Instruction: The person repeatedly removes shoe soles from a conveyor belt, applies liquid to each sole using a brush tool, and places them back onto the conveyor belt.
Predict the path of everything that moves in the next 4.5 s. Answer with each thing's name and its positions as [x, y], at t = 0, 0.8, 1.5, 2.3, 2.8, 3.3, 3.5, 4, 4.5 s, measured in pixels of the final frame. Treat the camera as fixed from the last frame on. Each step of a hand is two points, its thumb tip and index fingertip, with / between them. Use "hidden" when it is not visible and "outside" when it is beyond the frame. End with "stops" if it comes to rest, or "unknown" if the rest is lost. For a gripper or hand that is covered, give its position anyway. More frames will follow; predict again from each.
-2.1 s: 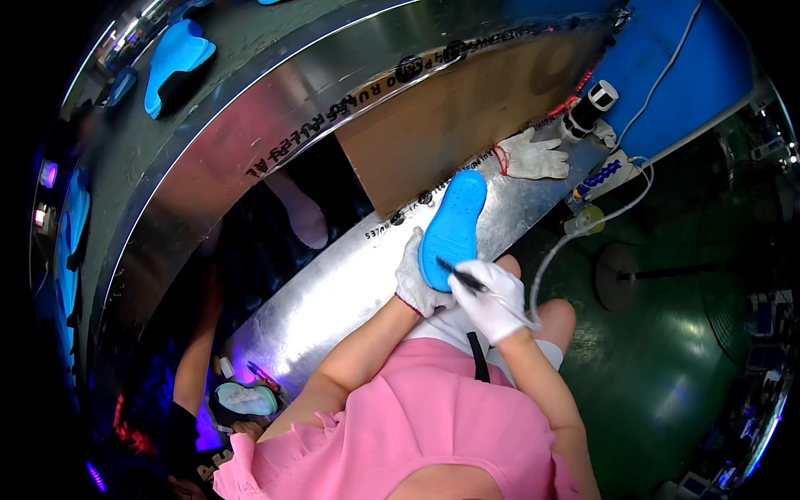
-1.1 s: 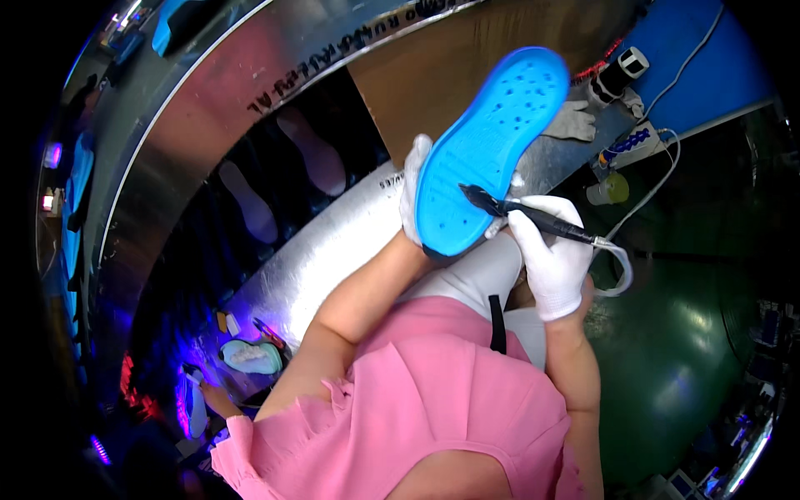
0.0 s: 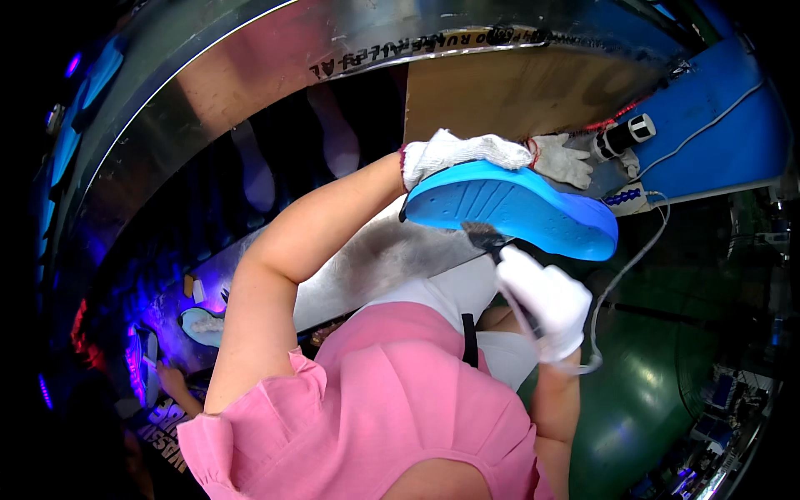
black brush tool with hose: [512, 278] [561, 305] [549, 272] [595, 280] [524, 213] [531, 229] [538, 240] [487, 269] [486, 305]
blue shoe sole: [512, 210] [305, 61] [175, 4] stops
blue shoe sole: hidden hidden hidden [363, 38] [479, 202] [503, 198] [499, 188] [504, 169] [522, 224]
left hand: [506, 154]/[522, 164] [107, 105]/[334, 5] outside [380, 270]/[380, 266] [435, 197]/[452, 208] [482, 213]/[505, 231] [460, 184]/[507, 202] [447, 147]/[505, 170] [492, 176]/[507, 178]
right hand: [515, 289]/[505, 269] [527, 316]/[560, 290] [528, 278]/[549, 261] [586, 268]/[594, 261] [517, 204]/[514, 212] [513, 226]/[523, 221] [511, 228]/[519, 217] [472, 266]/[487, 252] [477, 288]/[473, 275]

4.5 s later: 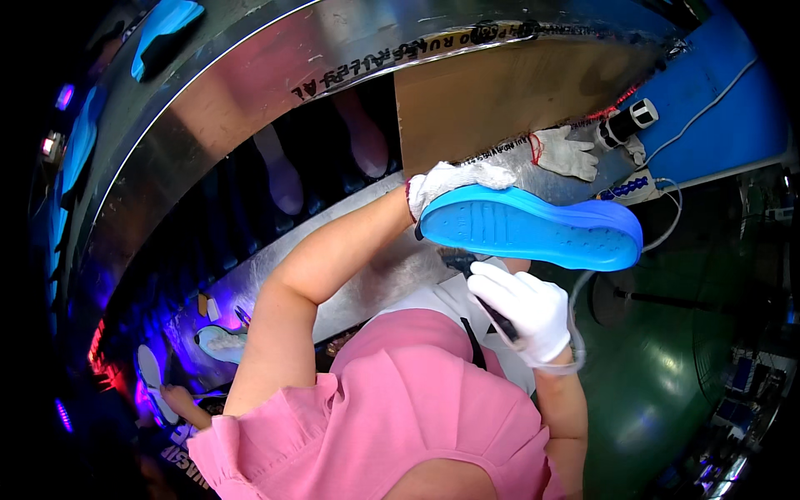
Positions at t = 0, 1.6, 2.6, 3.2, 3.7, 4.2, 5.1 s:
black brush tool with hose: [496, 315] [561, 311] [586, 266] [536, 248] [547, 235] [527, 272] [508, 265]
blue shoe sole: [531, 229] hidden outside stops
blue shoe sole: hidden [55, 177] [463, 171] [470, 205] [498, 211] [505, 197] [533, 191]
left hand: [497, 182]/[513, 182] [141, 73]/[150, 3] [427, 279]/[437, 264] [435, 191]/[482, 209] [458, 195]/[503, 206] [470, 177]/[535, 204] [488, 126]/[516, 156]
right hand: [487, 298]/[482, 286] [532, 315]/[562, 297] [575, 261]/[585, 254] [540, 244]/[539, 239] [518, 237]/[526, 229] [514, 264]/[526, 249] [483, 279]/[488, 259]

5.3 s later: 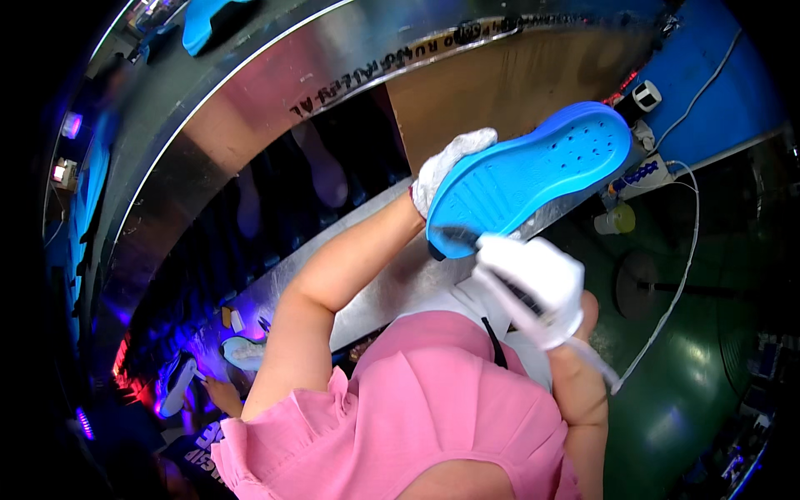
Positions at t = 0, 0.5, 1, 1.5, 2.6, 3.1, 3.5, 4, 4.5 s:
black brush tool with hose: [502, 272] [517, 252] [541, 262] [555, 269] [558, 260] [602, 255] [526, 206] [522, 227] [554, 226]
blue shoe sole: [528, 179] [529, 201] [521, 191] [483, 158] [158, 60] stops
blue shoe sole: hidden hidden hidden hidden [75, 190] [479, 169] [490, 197] [511, 204] [496, 177]
left hand: [484, 121]/[530, 159] [520, 156]/[537, 159] [509, 150]/[540, 147] [463, 101]/[490, 107] [95, 186]/[88, 185] [455, 287]/[465, 269] [450, 209]/[462, 211] [461, 200]/[509, 206] [447, 173]/[513, 176]
right hand: [494, 270]/[489, 249] [502, 278]/[493, 257] [533, 270]/[515, 250] [551, 266]/[531, 244] [538, 261]/[553, 244] [592, 244]/[595, 238] [510, 204]/[516, 209] [511, 224]/[518, 217] [514, 240]/[522, 227]

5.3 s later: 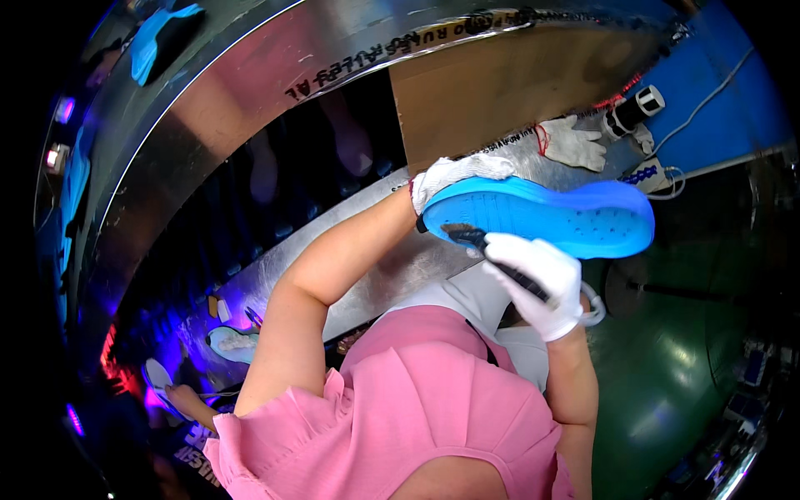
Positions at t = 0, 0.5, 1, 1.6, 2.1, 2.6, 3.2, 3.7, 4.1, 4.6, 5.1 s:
black brush tool with hose: [502, 262] [519, 271] [540, 276] [583, 301] [563, 267] [590, 262] [498, 207] [498, 251] [520, 236] [518, 246] [504, 283]
blue shoe sole: [538, 217] [528, 200] [518, 181] [411, 156] [57, 198] hidden hidden hidden hidden hidden hidden
blue shoe sole: hidden hidden hidden hidden hidden [251, 184] [478, 202] [494, 192] [486, 177] [503, 166] [520, 220]
left hand: [497, 190]/[520, 177] [492, 181]/[521, 153] [483, 140]/[497, 128] [335, 142]/[406, 152] [83, 177]/[81, 173] [375, 286]/[378, 282] [433, 200]/[481, 208] [428, 204]/[493, 207] [408, 185]/[484, 182] [413, 147]/[506, 173] [486, 177]/[506, 165]
right hand: [487, 281]/[485, 263] [518, 285]/[506, 264] [547, 279]/[533, 256] [548, 304]/[577, 285] [550, 272]/[563, 252] [580, 260]/[589, 248] [486, 209]/[493, 208] [495, 237]/[504, 224] [489, 249]/[495, 239] [495, 248]/[503, 231] [494, 284]/[486, 267]

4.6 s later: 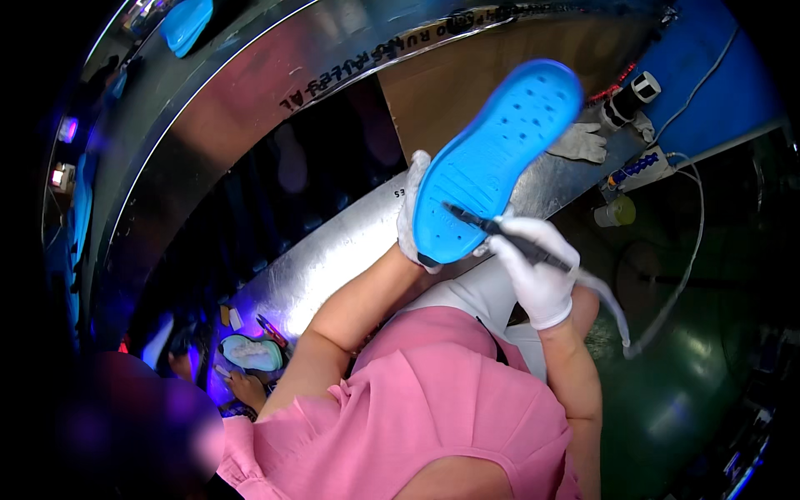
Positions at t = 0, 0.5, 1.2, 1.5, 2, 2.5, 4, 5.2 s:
black brush tool with hose: [515, 241] [503, 278] [523, 297] [538, 259] [546, 297] [562, 276] [593, 253] [547, 209]
blue shoe sole: [492, 162] [520, 213] [502, 195] [495, 178] [378, 140] [122, 110] stops
blue shoe sole: hidden hidden hidden hidden hidden hidden [59, 155] [507, 189]
left hand: [408, 151]/[501, 170] [480, 176]/[499, 162] [474, 167]/[501, 144] [465, 118]/[474, 130] [242, 161]/[336, 134] outside [94, 192]/[80, 197] [465, 196]/[512, 213]
right hand: [493, 244]/[499, 227] [494, 280]/[484, 264] [525, 281]/[502, 265] [536, 270]/[514, 252] [512, 297]/[527, 285] [532, 278]/[548, 260] [559, 238]/[564, 217] [515, 216]/[522, 209]

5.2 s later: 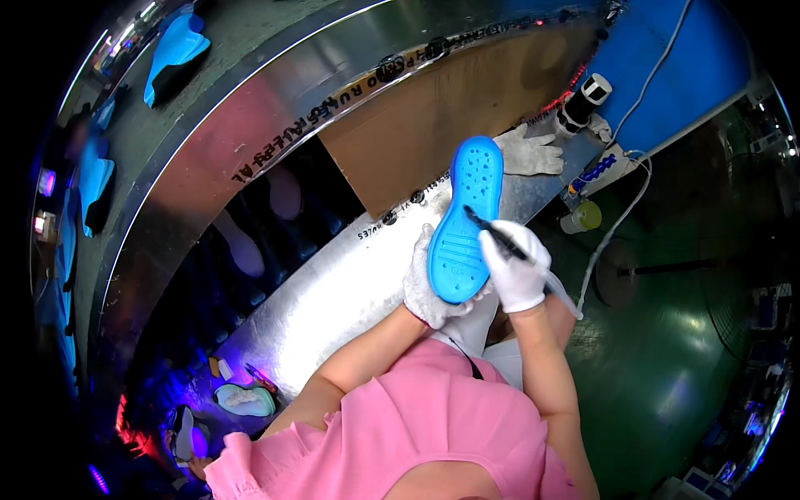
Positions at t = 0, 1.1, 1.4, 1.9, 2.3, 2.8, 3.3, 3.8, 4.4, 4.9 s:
black brush tool with hose: [502, 239] [478, 297] [471, 310] [489, 311] [532, 280] [559, 312] [518, 286] [502, 294] [466, 283] [476, 270]
blue shoe sole: [465, 220] [496, 239] [494, 247] [479, 234] [481, 200] [269, 262] [64, 212] [70, 206] [62, 156] [89, 91]
left hand: [425, 232]/[472, 243] [433, 203]/[485, 218] [450, 209]/[468, 214] [432, 218]/[458, 192] [410, 176]/[477, 184] [195, 289]/[298, 241] [52, 231]/[54, 212] [81, 236]/[74, 214] unknown
right hand: [471, 251]/[477, 243] [455, 309]/[455, 297] [473, 321]/[456, 306] [492, 317]/[482, 308] [495, 282]/[502, 266] [548, 322]/[562, 290] [503, 299]/[517, 272] [485, 306]/[498, 281] [454, 293]/[464, 272] [458, 277]/[470, 256]

